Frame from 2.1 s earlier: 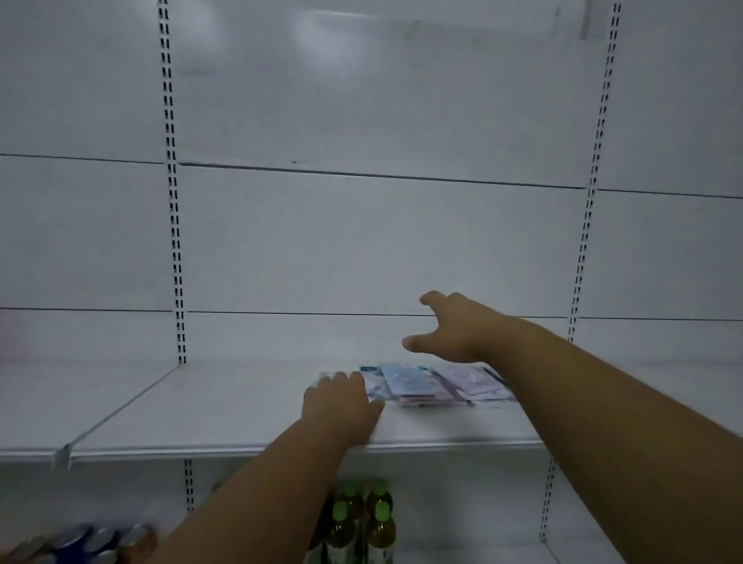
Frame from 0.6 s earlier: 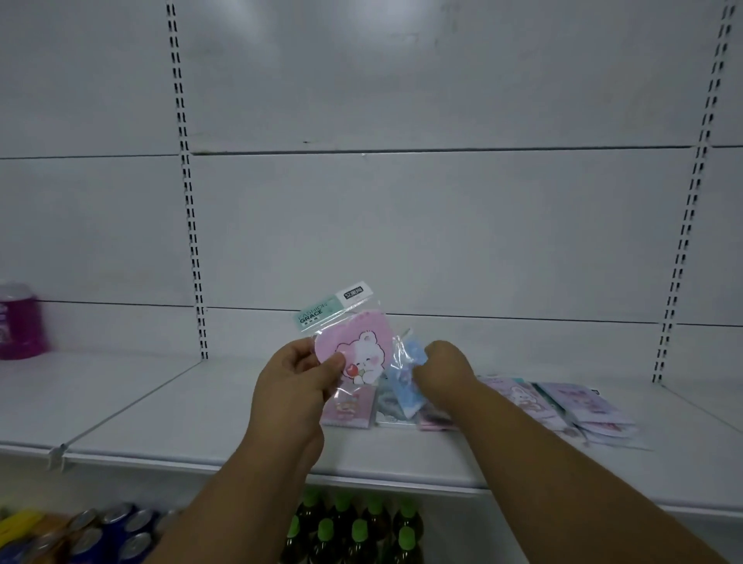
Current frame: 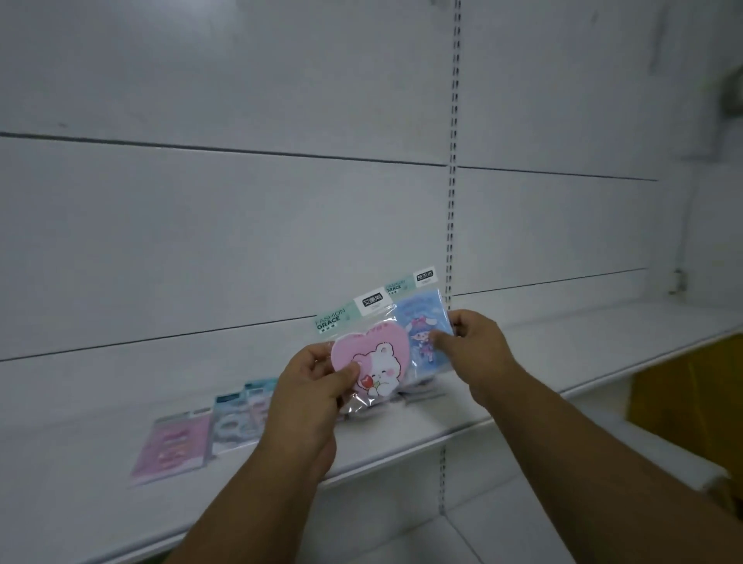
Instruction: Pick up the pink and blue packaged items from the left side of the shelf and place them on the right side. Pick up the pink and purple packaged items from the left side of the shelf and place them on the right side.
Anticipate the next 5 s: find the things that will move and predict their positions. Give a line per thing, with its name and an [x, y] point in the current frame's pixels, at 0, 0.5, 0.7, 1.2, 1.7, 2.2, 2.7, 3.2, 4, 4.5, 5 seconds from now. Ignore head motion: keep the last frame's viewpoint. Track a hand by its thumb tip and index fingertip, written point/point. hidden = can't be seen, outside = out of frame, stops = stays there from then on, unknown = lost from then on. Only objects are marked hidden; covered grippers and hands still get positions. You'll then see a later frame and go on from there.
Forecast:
pink heart-shaped bear packet: [371, 359] [600, 328] [596, 320] [550, 340] [551, 346] stops
blue cartoon character packet: [423, 329] [647, 306] [644, 302] [611, 292] [610, 297] [626, 304] [600, 330] [604, 338] stops
lilac packet with guitar-playing rabbit: [350, 384] [350, 384] [350, 384] [350, 384] [350, 384] [350, 384] [350, 384] [350, 384] [350, 384] [359, 376] [367, 326]
left hand: [357, 370]/[348, 351] [595, 335]/[588, 320] [591, 325]/[582, 313] [549, 337]/[538, 333] [551, 347]/[532, 337] [580, 288]/[581, 294] [566, 315]/[560, 318] [553, 314]/[539, 310] [371, 389]/[348, 397] [362, 376]/[329, 379] [358, 324]/[360, 319]
right hand: [432, 335]/[434, 330] [648, 308]/[653, 307] [644, 303]/[647, 302] [610, 296]/[611, 292] [603, 301]/[607, 297] [629, 303]/[630, 300] [604, 326]/[621, 321] [580, 283]/[573, 270] [378, 325]/[367, 298] [354, 310]/[355, 293] [388, 369]/[398, 363]

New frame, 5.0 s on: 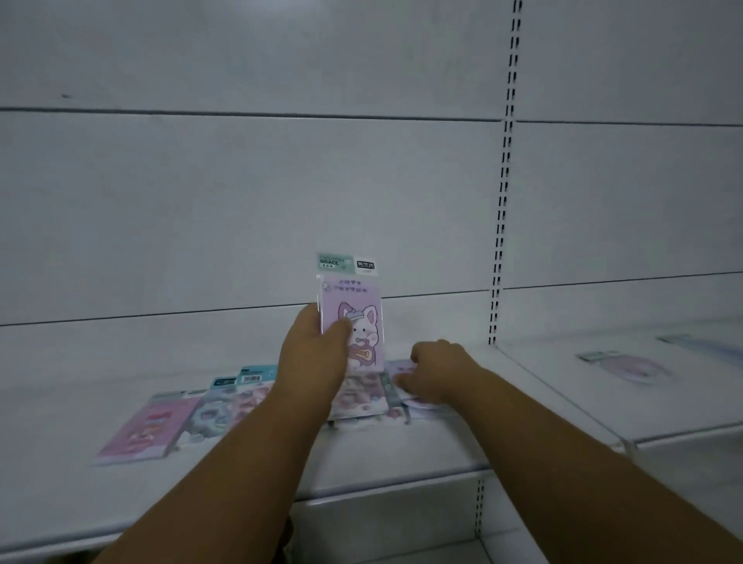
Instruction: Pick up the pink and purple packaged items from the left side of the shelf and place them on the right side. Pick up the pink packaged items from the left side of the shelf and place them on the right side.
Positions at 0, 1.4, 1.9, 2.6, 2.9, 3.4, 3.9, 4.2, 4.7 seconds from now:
lilac packet with guitar-playing rabbit: [352, 323] outside outside outside outside stops
lilac packet with pink fox character: [402, 373] outside [734, 337] outside hidden hidden hidden hidden hidden
left hand: [345, 319]/[350, 313] [726, 302]/[732, 294] [724, 308]/[724, 297] [729, 328]/[726, 335] [709, 342]/[695, 347] [708, 334]/[675, 328] [542, 412]/[506, 400] [379, 434]/[346, 422] [282, 389]/[233, 397]
right hand: [396, 374]/[415, 367] outside [737, 332]/[739, 335] [714, 306]/[721, 309] [702, 324]/[715, 323] [701, 292]/[689, 274] [565, 319]/[540, 284] [427, 322]/[415, 287] [274, 319]/[281, 293]

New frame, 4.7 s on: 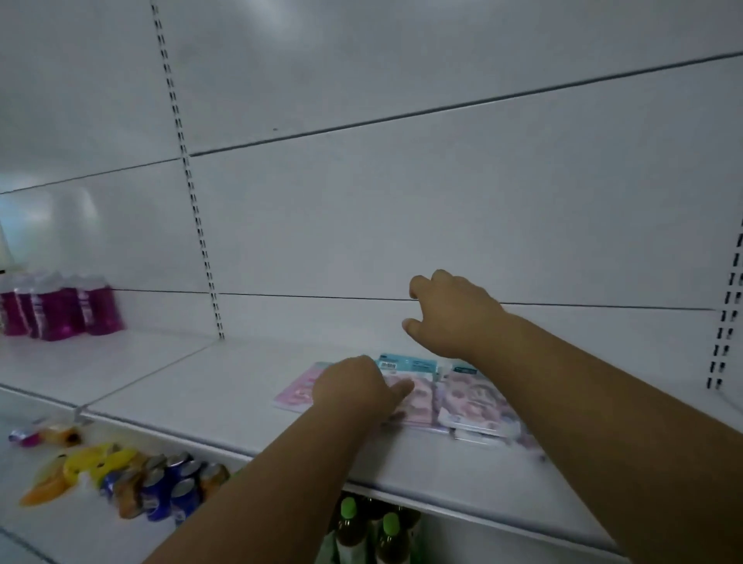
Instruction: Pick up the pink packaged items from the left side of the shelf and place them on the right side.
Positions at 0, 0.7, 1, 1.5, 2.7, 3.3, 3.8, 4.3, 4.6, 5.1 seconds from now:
pink unicorn packet with teal barcode header: [409, 393] [394, 375] [365, 329] [380, 322] hidden outside outside hidden outside outside
pink unicorn packet with teal header: [474, 402] [474, 402] [461, 397] [486, 341] hidden hidden hidden hidden hidden hidden
left hand: [409, 382]/[368, 378] [372, 360]/[369, 361] [348, 331]/[358, 328] [362, 333]/[371, 326] unknown
right hand: [403, 315]/[415, 289] [457, 365]/[487, 355] [449, 390]/[492, 393] [498, 349]/[513, 336] unknown

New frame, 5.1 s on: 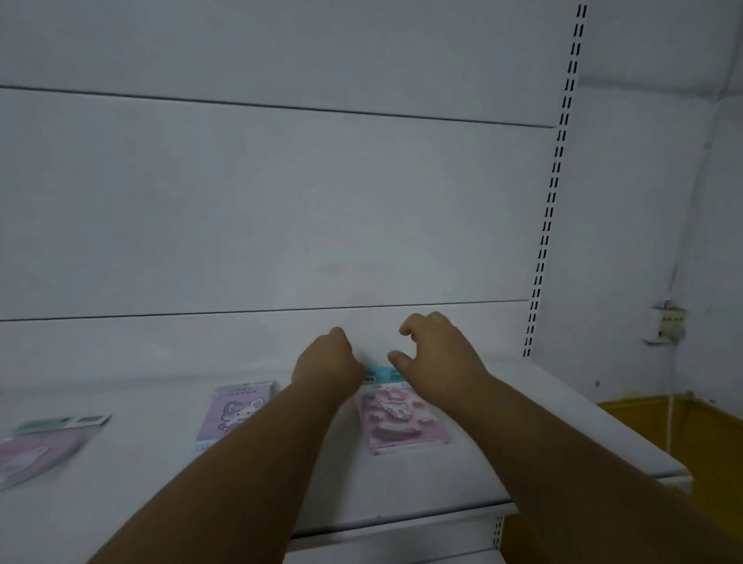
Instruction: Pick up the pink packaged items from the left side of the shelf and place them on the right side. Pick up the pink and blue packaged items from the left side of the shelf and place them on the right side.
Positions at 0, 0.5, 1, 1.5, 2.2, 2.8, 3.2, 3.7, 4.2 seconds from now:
left hand: [362, 362]/[346, 347] [61, 424]/[44, 400] outside outside outside outside outside outside outside
right hand: [388, 350]/[400, 326] outside/[13, 271] outside outside outside outside outside outside outside

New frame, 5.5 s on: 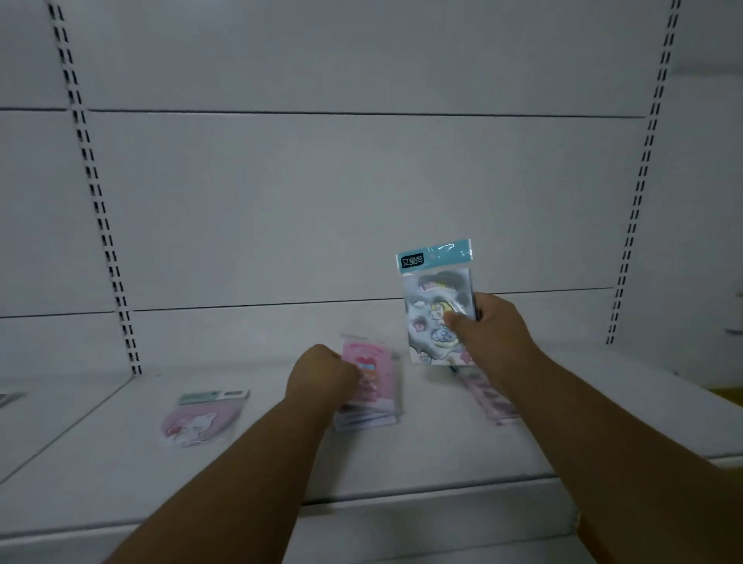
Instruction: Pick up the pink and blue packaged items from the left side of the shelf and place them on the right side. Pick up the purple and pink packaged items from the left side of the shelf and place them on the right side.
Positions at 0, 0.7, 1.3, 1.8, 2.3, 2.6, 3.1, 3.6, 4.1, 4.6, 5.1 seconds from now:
pink packet with cartoon girl: [368, 374] [358, 381] [349, 387] hidden hidden hidden hidden hidden hidden hidden hidden
blue-gray cartoon packet with teal header: [439, 312] [482, 345] [497, 388] hidden hidden hidden hidden hidden hidden hidden [491, 380]
left hand: [348, 373]/[347, 373] [427, 308]/[433, 314] [452, 350]/[445, 342] [387, 348]/[372, 336] outside outside outside outside outside outside outside
right hand: [448, 315]/[443, 314] [487, 336]/[493, 338] [505, 373]/[535, 363] [372, 291]/[381, 262] outside outside outside outside outside outside outside

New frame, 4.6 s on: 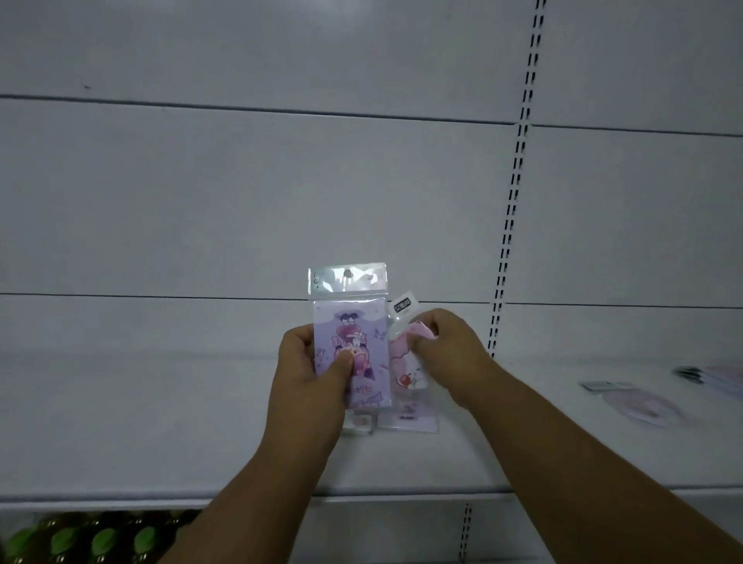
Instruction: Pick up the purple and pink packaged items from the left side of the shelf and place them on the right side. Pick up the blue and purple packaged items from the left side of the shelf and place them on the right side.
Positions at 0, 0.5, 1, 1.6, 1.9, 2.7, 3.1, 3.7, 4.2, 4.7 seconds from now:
purple cartoon girl packet: [352, 349] [532, 351] outside outside outside outside outside outside outside hidden
pink heart-shaped bear packet: [410, 355] [622, 367] outside outside outside outside outside [676, 374] [648, 401] hidden
left hand: [344, 349]/[335, 336] [518, 350]/[515, 335] outside outside outside outside outside [607, 347]/[607, 352] [578, 361]/[557, 348] [470, 378]/[453, 372]
right hand: [411, 334]/[409, 334] [633, 348]/[639, 340] outside outside outside outside outside [690, 369]/[698, 374] [636, 365]/[629, 342] [538, 325]/[529, 296]

